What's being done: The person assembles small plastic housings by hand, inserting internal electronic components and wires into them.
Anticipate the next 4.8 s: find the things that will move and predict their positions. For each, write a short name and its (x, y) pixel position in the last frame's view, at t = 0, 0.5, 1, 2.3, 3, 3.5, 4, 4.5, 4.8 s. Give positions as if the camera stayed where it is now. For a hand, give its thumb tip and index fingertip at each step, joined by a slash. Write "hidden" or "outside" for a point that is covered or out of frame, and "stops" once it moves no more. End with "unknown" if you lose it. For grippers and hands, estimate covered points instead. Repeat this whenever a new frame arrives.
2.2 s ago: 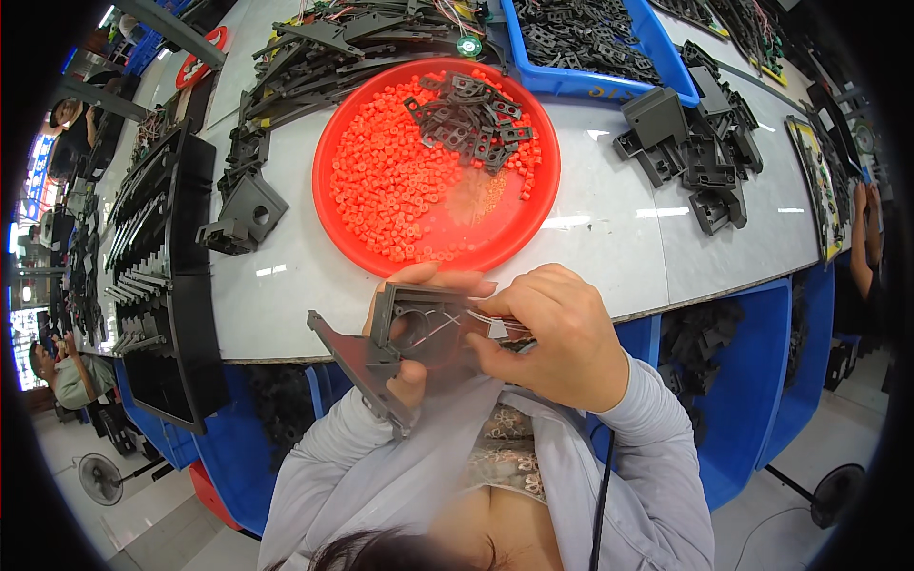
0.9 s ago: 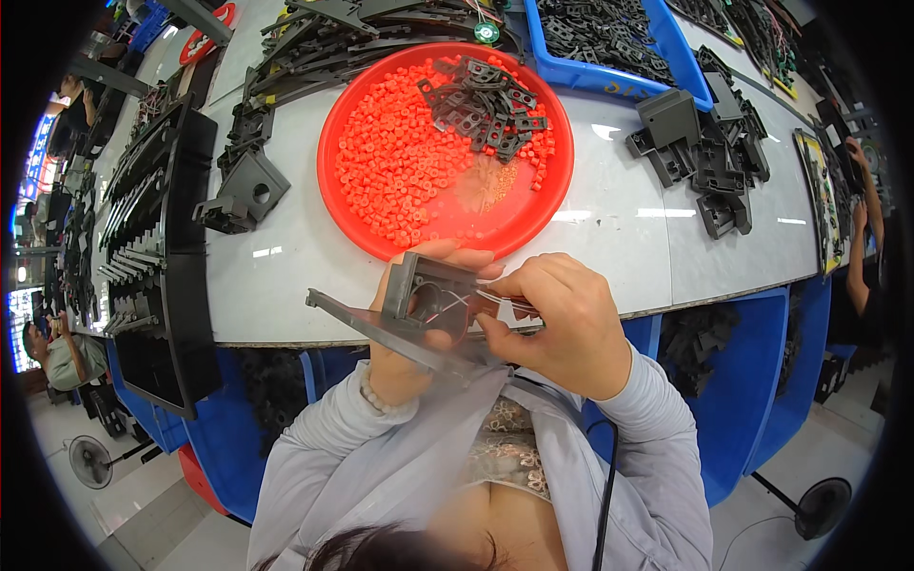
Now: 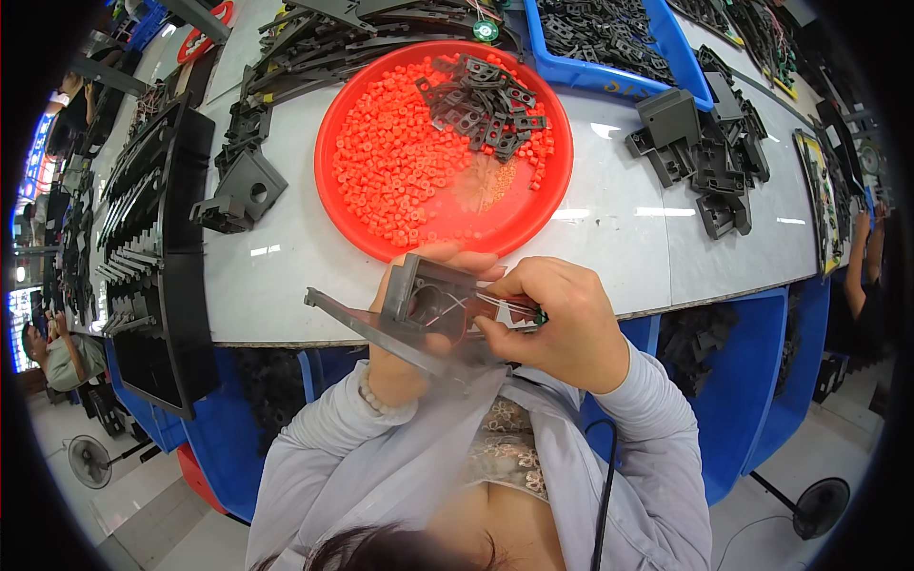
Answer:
dark gray housing with long arm, wires and green speaker: (433, 303) (434, 319) (407, 290) (426, 295) (430, 284) (415, 281) (426, 294) stops
left hand: (446, 349)/(449, 242) (473, 373)/(459, 247) (414, 332)/(423, 218) (418, 359)/(476, 232) (438, 279)/(455, 231) (423, 270)/(431, 211) (445, 284)/(437, 218) (450, 284)/(442, 229) (436, 283)/(441, 236)
right hand: (488, 322)/(495, 287) (489, 326)/(494, 293) (539, 319)/(556, 285) (471, 321)/(449, 286) (505, 282)/(499, 261) (529, 308)/(531, 298) (472, 331)/(476, 339) (468, 328)/(471, 334) (465, 335)/(450, 285)

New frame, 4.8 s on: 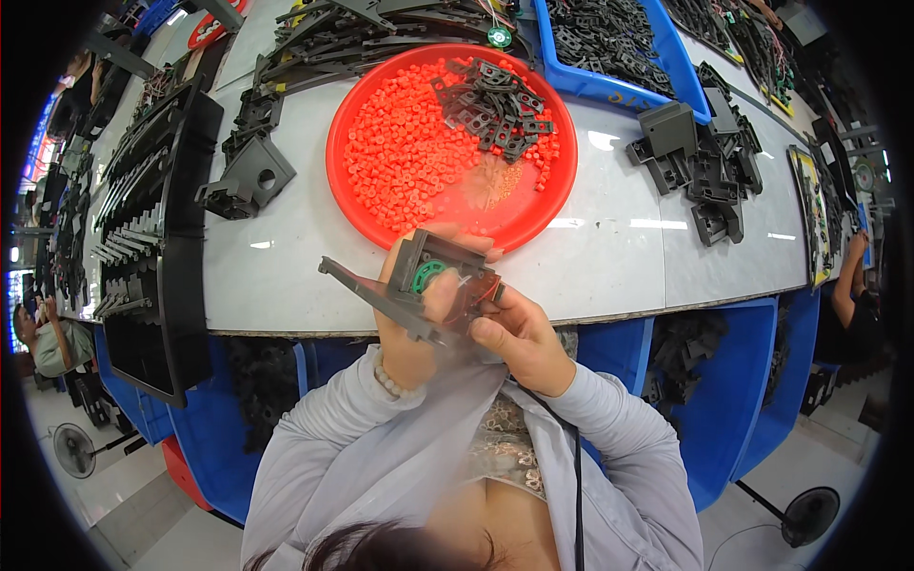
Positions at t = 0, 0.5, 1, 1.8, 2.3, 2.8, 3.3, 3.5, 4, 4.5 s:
dark gray housing with long arm, wires and green speaker: (434, 285) (426, 281) (434, 282) (435, 262) (432, 271) (436, 270) (447, 275) (451, 270) (444, 278) (438, 276)
dark gray plastic housing cover: (668, 130) (668, 130) (668, 130) (668, 130) (673, 130) (639, 199) (563, 257) (566, 252) (469, 299) (455, 297)
left hand: (445, 272)/(451, 229) (434, 268)/(442, 220) (449, 271)/(453, 225) (449, 259)/(455, 218) (433, 253)/(448, 217) (436, 254)/(446, 222) (442, 260)/(459, 223) (452, 262)/(469, 222) (387, 325)/(474, 219) (466, 312)/(484, 229)
right hand: (469, 326)/(454, 279) (473, 339)/(503, 252) (493, 327)/(470, 287) (490, 334)/(468, 307) (658, 150)/(691, 115) (621, 203)/(653, 163) (583, 272)/(595, 200) (569, 274)/(580, 215) (511, 334)/(519, 236) (498, 330)/(493, 236)

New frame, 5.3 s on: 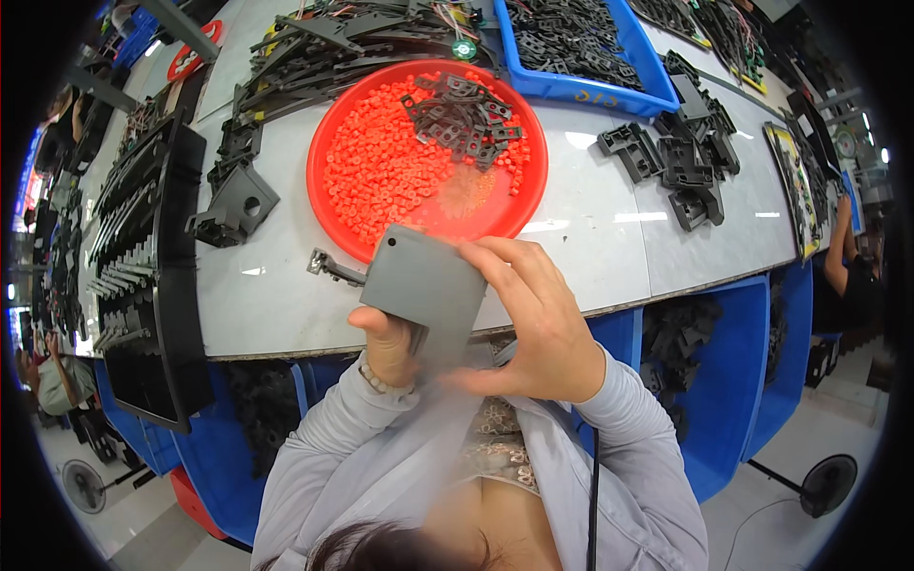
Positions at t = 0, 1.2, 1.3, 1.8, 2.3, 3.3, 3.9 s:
dark gray housing with long arm, wires and green speaker: (407, 297) (404, 288) (408, 282) (347, 302) (137, 389) (133, 347) (133, 347)
dark gray plastic housing cover: (424, 285) (422, 281) (424, 276) (304, 340) (139, 392) hidden hidden
dark gray housing shell with round hole: (213, 230) (213, 230) (213, 230) (213, 230) (213, 230) (213, 230) (242, 268)
left hand: (342, 322)/(433, 235) (367, 288)/(405, 209) (379, 289)/(404, 203) (352, 314)/(350, 260) (140, 372)/(136, 359) (242, 251)/(168, 235) (268, 267)/(228, 261)
right hand: (459, 368)/(469, 239) (456, 296)/(433, 257) (453, 289)/(431, 256) (442, 326)/(414, 254) (483, 244)/(469, 204) (511, 223)/(504, 196) (408, 2)/outside

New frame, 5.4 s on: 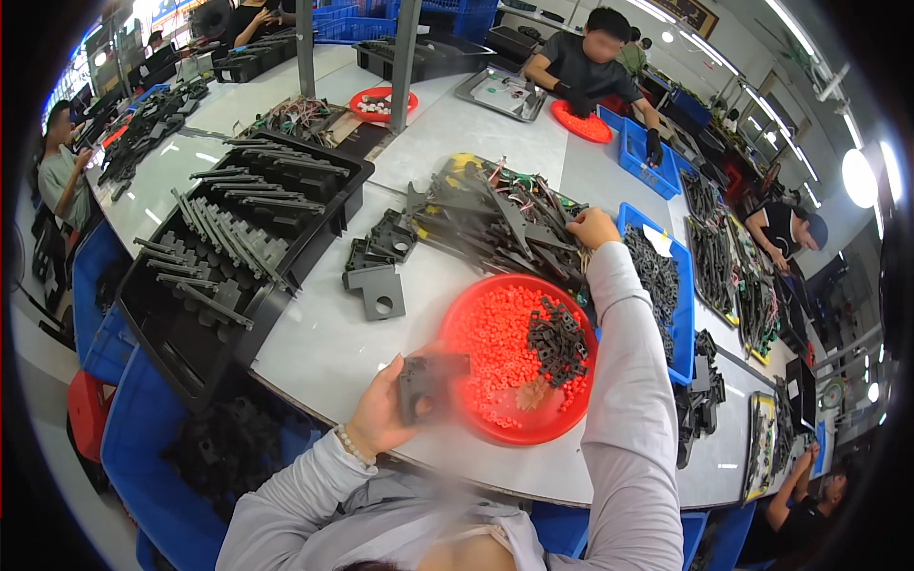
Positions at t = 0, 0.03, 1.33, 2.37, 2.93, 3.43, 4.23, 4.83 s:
dark gray housing shell with round hole: (430, 385) (429, 384) (477, 403) (502, 429) (492, 446) (497, 455) (478, 441) (439, 431)
long gray plastic arm with wired components: (553, 240) (552, 239) (735, 388) (540, 428) (518, 452) (514, 458) (485, 443) (441, 428)
left hand: (392, 353)/(439, 347) (391, 352)/(439, 346) (436, 368)/(496, 361) (512, 474)/(514, 393) (500, 493)/(516, 413) (505, 499)/(510, 423) (487, 487)/(496, 424) (460, 461)/(458, 409)
right hand: (564, 228)/(576, 222) (567, 228)/(578, 223) (732, 405)/(725, 385) (549, 439)/(537, 422) (531, 469)/(538, 451) (531, 474)/(539, 456) (545, 443)/(535, 427) (550, 391)/(544, 380)

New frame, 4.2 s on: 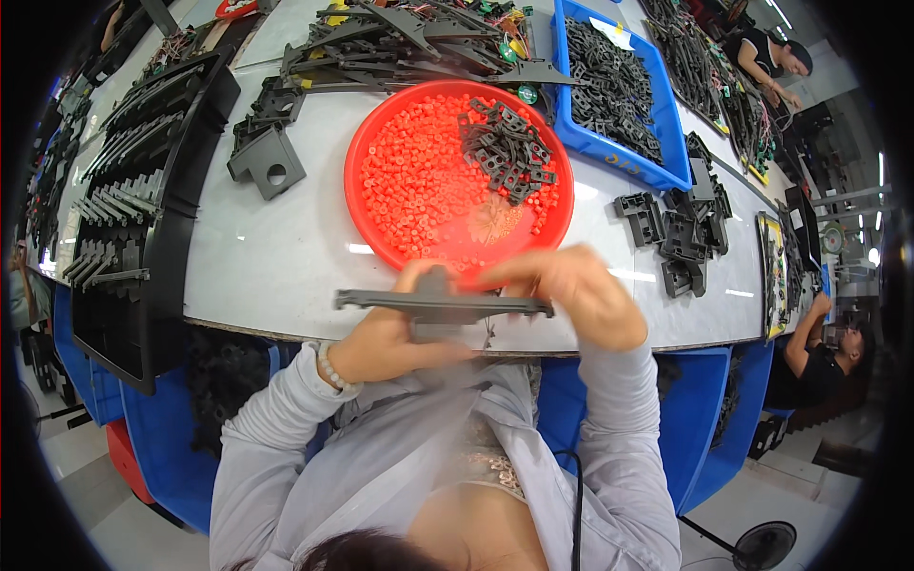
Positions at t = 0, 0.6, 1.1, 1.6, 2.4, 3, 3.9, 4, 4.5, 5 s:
dark gray housing shell with round hole: (436, 303) (382, 303) (382, 303) (381, 303) (381, 301) (382, 302) (380, 302) (380, 302) (380, 302) (388, 301)
long gray plastic arm with wired components: (443, 303) (381, 298) (380, 300) (379, 297) (381, 297) (382, 298) (382, 298) (382, 298) (381, 297) (382, 273)
small dark gray two-hole button holder: hidden (502, 219) (494, 236) stops
small red plastic button: hidden hidden hidden hidden hidden (504, 189) (491, 213) (489, 216) hidden hidden
left hand: (461, 363)/(452, 274) (415, 337)/(398, 268) (413, 337)/(397, 267) (414, 337)/(399, 265) (416, 336)/(398, 265) (417, 337)/(399, 266) (418, 336)/(399, 267) (418, 336)/(399, 267) (417, 337)/(399, 266) (413, 324)/(418, 257)
right hand: (516, 288)/(499, 268) (516, 216)/(505, 203) (523, 224)/(517, 216) (500, 191)/(499, 186) (518, 213)/(510, 203) (519, 195)/(517, 191) (503, 222)/(493, 210) (508, 221)/(496, 205) (508, 216)/(494, 201) (524, 240)/(507, 216)

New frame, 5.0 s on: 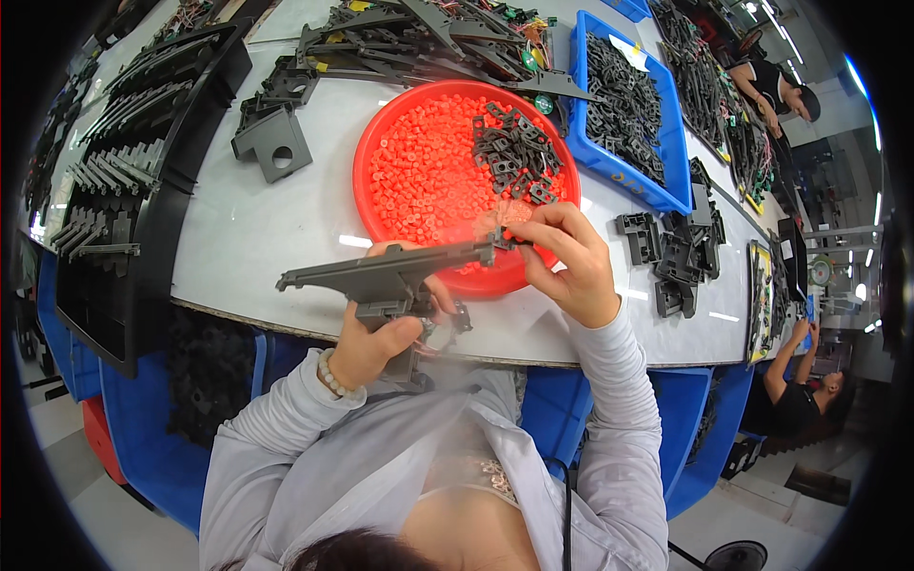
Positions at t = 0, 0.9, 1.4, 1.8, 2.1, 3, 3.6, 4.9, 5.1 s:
dark gray housing shell with round hole: (393, 300) (410, 292) (435, 301) (446, 311) (425, 297) (426, 309) (403, 288) (428, 273) (429, 273)
long gray plastic arm with wired components: (388, 270) (395, 277) (425, 320) (441, 338) (398, 276) (378, 251) (367, 285) (426, 303) (428, 302)
small dark gray two-hole button holder: (510, 236) (503, 295) hidden hidden hidden (451, 334) (445, 308) hidden hidden
small red plastic button: (507, 234) (504, 296) hidden hidden hidden (454, 334) hidden hidden hidden
left hand: (419, 325)/(424, 257) (430, 341)/(440, 221) (452, 393)/(452, 222) (467, 402)/(464, 237) (418, 349)/(438, 222) (398, 333)/(447, 220) (422, 316)/(420, 211) (449, 317)/(451, 197) (450, 315)/(449, 195)
right hand: (530, 249)/(517, 224) (526, 309)/(519, 293) (490, 340)/(479, 320) (484, 354)/(472, 327) (471, 338)/(463, 317) (453, 372)/(435, 362) (457, 373)/(457, 350) (450, 284)/(467, 270) (453, 283)/(467, 267)

